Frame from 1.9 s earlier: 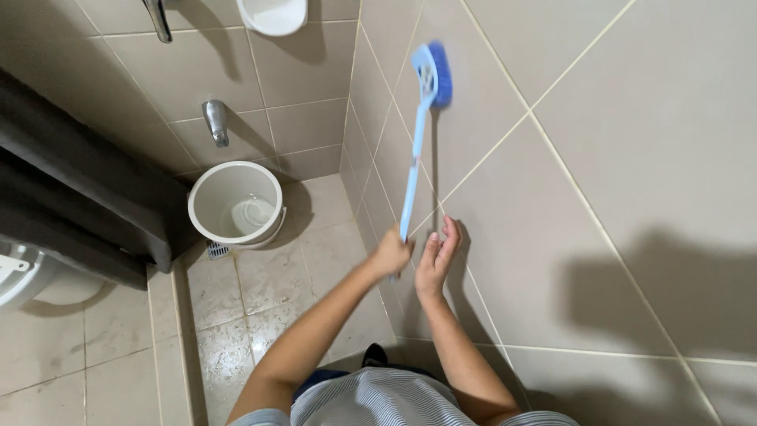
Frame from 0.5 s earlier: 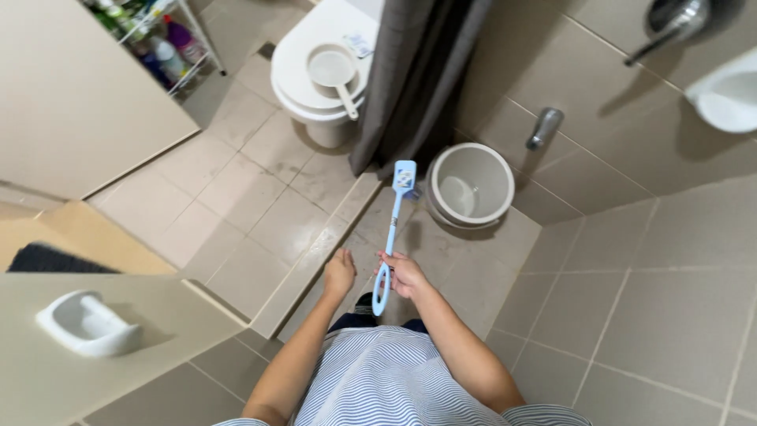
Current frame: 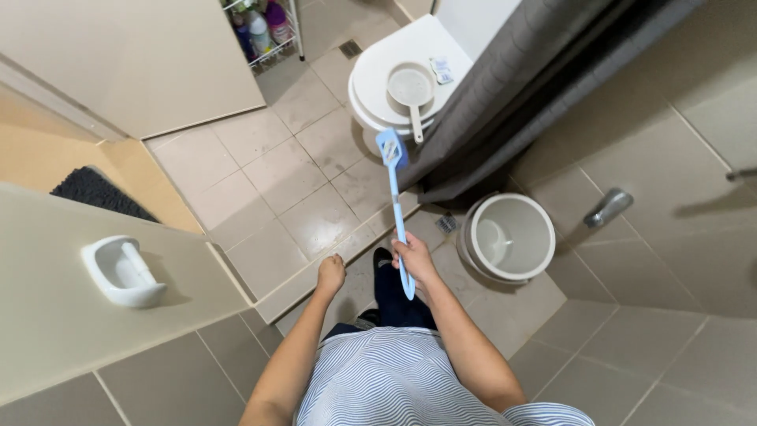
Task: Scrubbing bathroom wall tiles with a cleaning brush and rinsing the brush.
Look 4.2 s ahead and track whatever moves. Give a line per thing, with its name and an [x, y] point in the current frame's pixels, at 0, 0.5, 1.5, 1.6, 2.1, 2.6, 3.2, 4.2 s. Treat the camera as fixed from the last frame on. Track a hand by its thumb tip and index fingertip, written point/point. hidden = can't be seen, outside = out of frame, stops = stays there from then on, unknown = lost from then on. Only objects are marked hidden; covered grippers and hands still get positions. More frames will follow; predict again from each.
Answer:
light blue long-handled scrub brush: [396, 207] [393, 180] [409, 127] [408, 128] [410, 124] [407, 121] [405, 127] [411, 136]
left hand: [338, 251]/[342, 271] [350, 235]/[348, 232] [362, 213]/[366, 212] [361, 216]/[365, 215] [360, 219]/[364, 218] [357, 221]/[359, 221] [359, 205]/[360, 203] [369, 202]/[363, 192]
right hand: [394, 239]/[391, 237] [399, 214]/[397, 213] [414, 159]/[421, 143] [415, 156]/[420, 145] [420, 146]/[421, 143] [413, 143]/[417, 139] [411, 151]/[416, 149] [420, 148]/[414, 154]

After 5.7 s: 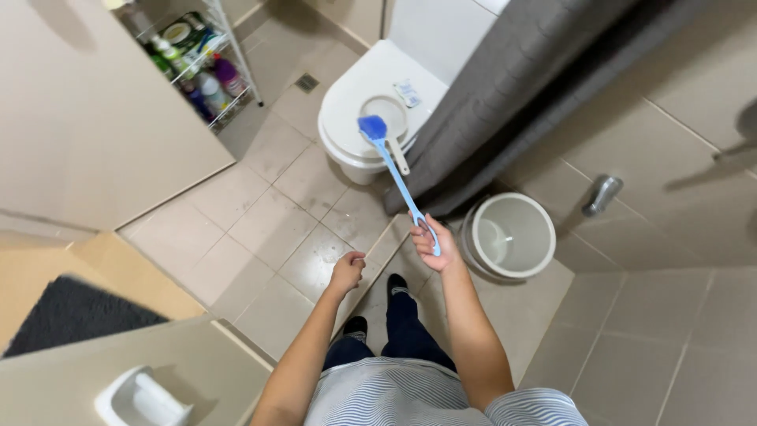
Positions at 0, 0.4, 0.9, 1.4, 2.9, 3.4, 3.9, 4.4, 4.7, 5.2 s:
light blue long-handled scrub brush: [400, 183] [473, 241] [678, 405] outside outside outside outside outside outside outside
left hand: [361, 260]/[364, 255] [421, 280]/[426, 276] [496, 355]/[501, 353] [546, 411]/[549, 408] [553, 417]/[552, 413] [565, 424]/[564, 422] [565, 422]/[564, 421] [558, 420]/[557, 419] stops
right hand: [430, 213]/[412, 213] [496, 305]/[471, 293] outside outside outside outside outside outside outside outside

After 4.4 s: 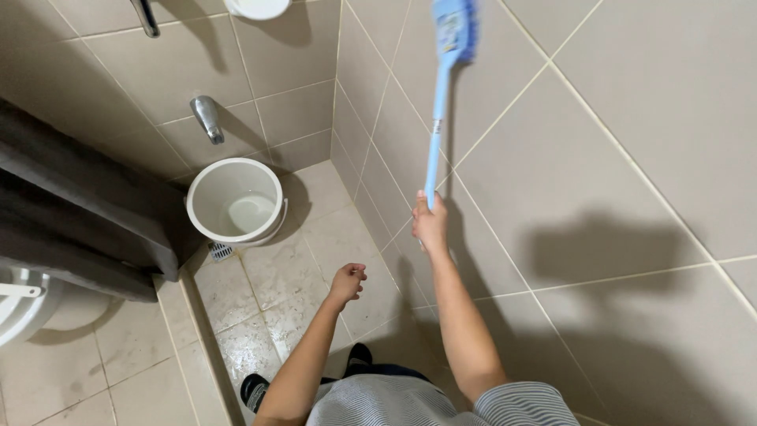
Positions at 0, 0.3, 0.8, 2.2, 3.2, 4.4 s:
light blue long-handled scrub brush: [438, 123] [418, 159] [404, 144] [419, 211] [410, 220] [394, 196]
right hand: [420, 192]/[418, 198] [411, 216]/[410, 224] [406, 199]/[406, 202] [424, 260]/[428, 264] [413, 261]/[414, 268] [405, 240]/[410, 241]

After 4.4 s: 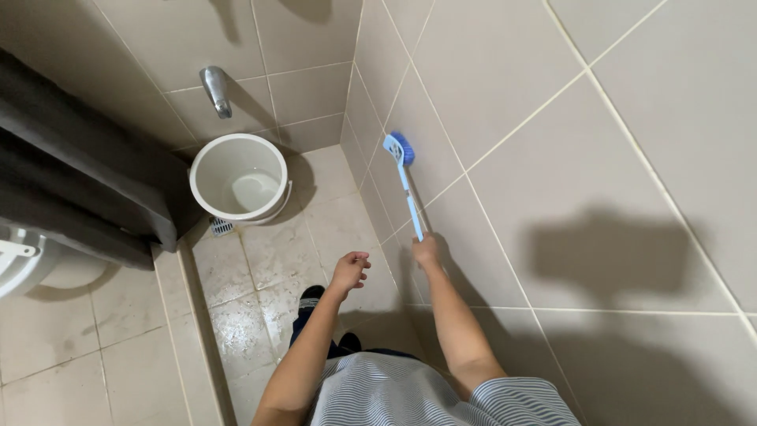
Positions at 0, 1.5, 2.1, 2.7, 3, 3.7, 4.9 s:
light blue long-handled scrub brush: [408, 193] [442, 207] [472, 201] [533, 238] [622, 276] outside outside
left hand: [364, 259]/[368, 256] [394, 263]/[399, 263] [385, 214]/[391, 215] [486, 216]/[492, 221] [532, 239]/[536, 245] [695, 304]/[719, 310] [638, 308]/[669, 314]
right hand: [414, 238]/[419, 239] [432, 265]/[433, 271] [436, 247]/[433, 260] [469, 275]/[472, 281] [531, 299]/[566, 305] [740, 413]/outside [675, 416]/outside

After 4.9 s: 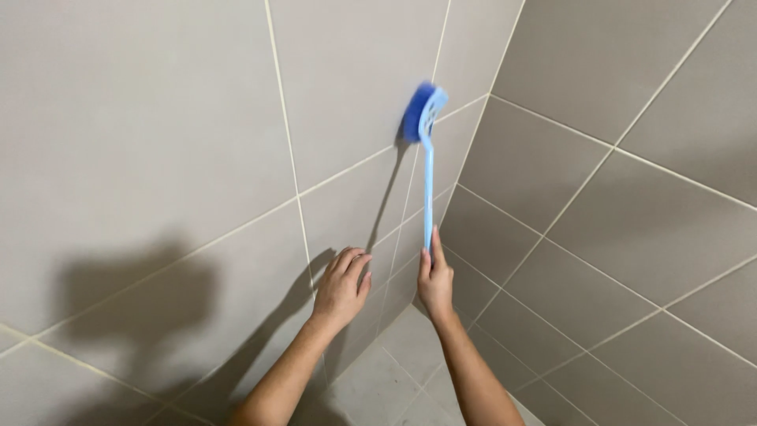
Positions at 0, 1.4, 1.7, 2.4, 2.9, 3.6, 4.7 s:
light blue long-handled scrub brush: [428, 193] [456, 184] [466, 209] [456, 202] [432, 211] [471, 297] outside
left hand: [369, 274]/[368, 257] [412, 321]/[418, 301] [414, 325]/[419, 309] [410, 322]/[413, 309] [401, 322]/[404, 311] [429, 357]/[434, 347] outside
right hand: [423, 251]/[435, 225] [440, 250]/[460, 225] [449, 260]/[466, 238] [442, 264]/[459, 236] [432, 268]/[446, 242] [453, 359]/[467, 347] outside

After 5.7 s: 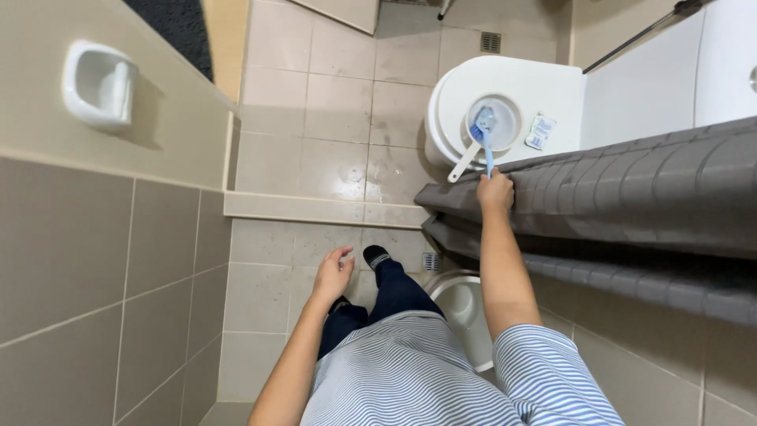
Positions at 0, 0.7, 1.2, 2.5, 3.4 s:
light blue long-handled scrub brush: [487, 149] [482, 152] [487, 152] [419, 194] outside
left hand: [352, 258]/[350, 248] [372, 235]/[370, 226] [371, 234]/[371, 224] [332, 237]/[331, 226] outside
right hand: [484, 174]/[494, 169] [478, 182]/[485, 172] [482, 180]/[488, 175] [426, 239]/[420, 226] outside

